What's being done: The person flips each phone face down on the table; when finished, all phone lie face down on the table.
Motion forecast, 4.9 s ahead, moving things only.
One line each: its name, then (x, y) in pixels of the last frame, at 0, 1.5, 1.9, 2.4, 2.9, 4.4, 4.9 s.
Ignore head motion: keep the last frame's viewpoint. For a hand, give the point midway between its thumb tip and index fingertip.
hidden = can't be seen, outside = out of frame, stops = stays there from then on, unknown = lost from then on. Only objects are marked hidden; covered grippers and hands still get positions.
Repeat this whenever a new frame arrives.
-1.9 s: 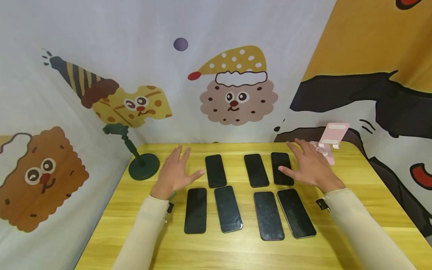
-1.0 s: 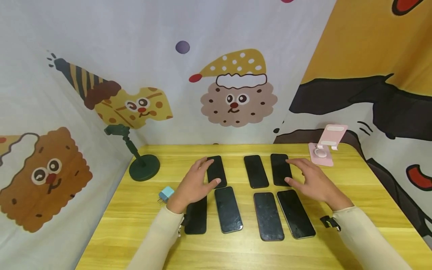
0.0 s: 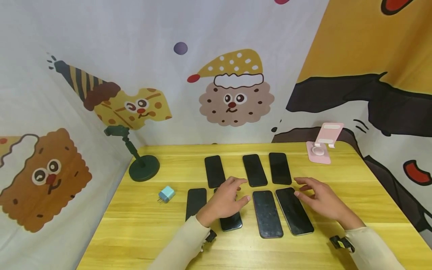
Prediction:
white smartphone: (294, 211) (295, 211) (294, 210) (293, 208) (294, 208) (300, 203) (298, 207)
left hand: (251, 190) (285, 204) (284, 202) (283, 201) (291, 201) stops
right hand: (296, 187) (301, 201) (301, 201) (297, 203) (293, 198) (307, 194) (306, 201)

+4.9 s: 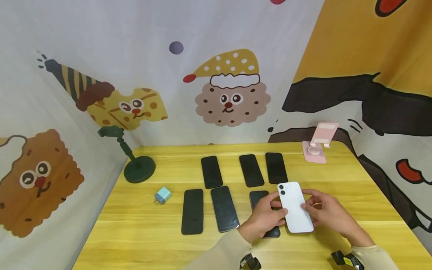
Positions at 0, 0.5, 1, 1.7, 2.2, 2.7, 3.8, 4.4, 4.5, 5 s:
pink smartphone: (265, 214) (265, 214) (265, 214) (265, 214) (265, 214) (264, 213) (258, 210) (260, 207) (261, 208) (263, 202)
left hand: (288, 201) (288, 206) (287, 207) (274, 201) (260, 204) (257, 205) (253, 201) (261, 203) (262, 204) (254, 198)
right hand: (302, 201) (302, 206) (303, 207) (288, 199) (274, 202) (272, 203) (263, 205) (259, 200) (261, 200) (269, 196)

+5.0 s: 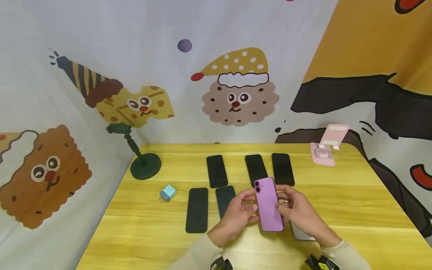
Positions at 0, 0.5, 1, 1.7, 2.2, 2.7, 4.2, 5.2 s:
pink smartphone: (269, 204) (266, 205) (266, 212) (267, 214) stops
left hand: (259, 199) (257, 197) (257, 203) (263, 208) (260, 209) (235, 200) (219, 196) (234, 196)
right hand: (275, 197) (275, 198) (274, 204) (275, 207) (275, 205) (257, 195) (235, 195) (230, 195)

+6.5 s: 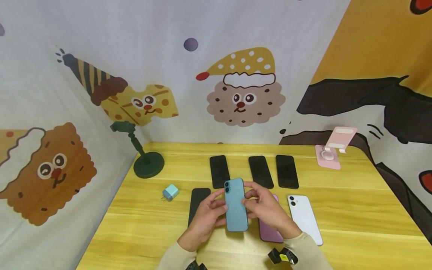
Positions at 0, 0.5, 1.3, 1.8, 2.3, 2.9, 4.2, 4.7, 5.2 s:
blue smartphone: (236, 205) (235, 209) (237, 213) stops
left hand: (228, 199) (229, 202) (232, 205) (232, 206) (225, 204) (201, 201) (190, 196) (197, 197) (206, 196)
right hand: (242, 192) (244, 198) (246, 204) (247, 206) (239, 201) (218, 196) (210, 199) stops

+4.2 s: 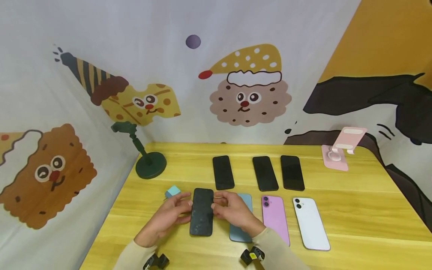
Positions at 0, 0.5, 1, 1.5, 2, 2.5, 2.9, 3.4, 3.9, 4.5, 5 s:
black smartphone: (202, 212) (205, 211) (209, 211) (215, 212) (215, 208) (213, 207) (211, 211) (210, 214) stops
left hand: (192, 198) (200, 200) (209, 199) (216, 203) (208, 200) (206, 201) (203, 202) (204, 203) (206, 204) (204, 204) (210, 191)
right hand: (213, 202) (210, 203) (211, 199) (215, 202) (218, 198) (219, 197) (219, 202) (219, 204) (216, 208) (218, 204) (218, 194)

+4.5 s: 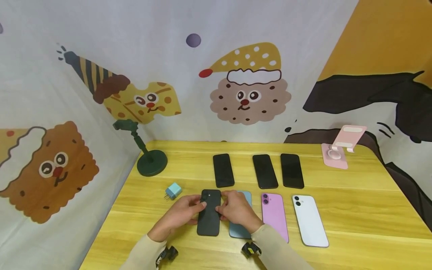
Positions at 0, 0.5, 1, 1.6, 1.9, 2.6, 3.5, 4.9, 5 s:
left hand: (205, 201) (210, 188) (213, 172) (216, 166) (214, 164) (216, 164) (229, 165) (221, 163) (221, 163)
right hand: (218, 201) (218, 191) (223, 176) (231, 168) (230, 168) (227, 169) (228, 164) (235, 164) (234, 164)

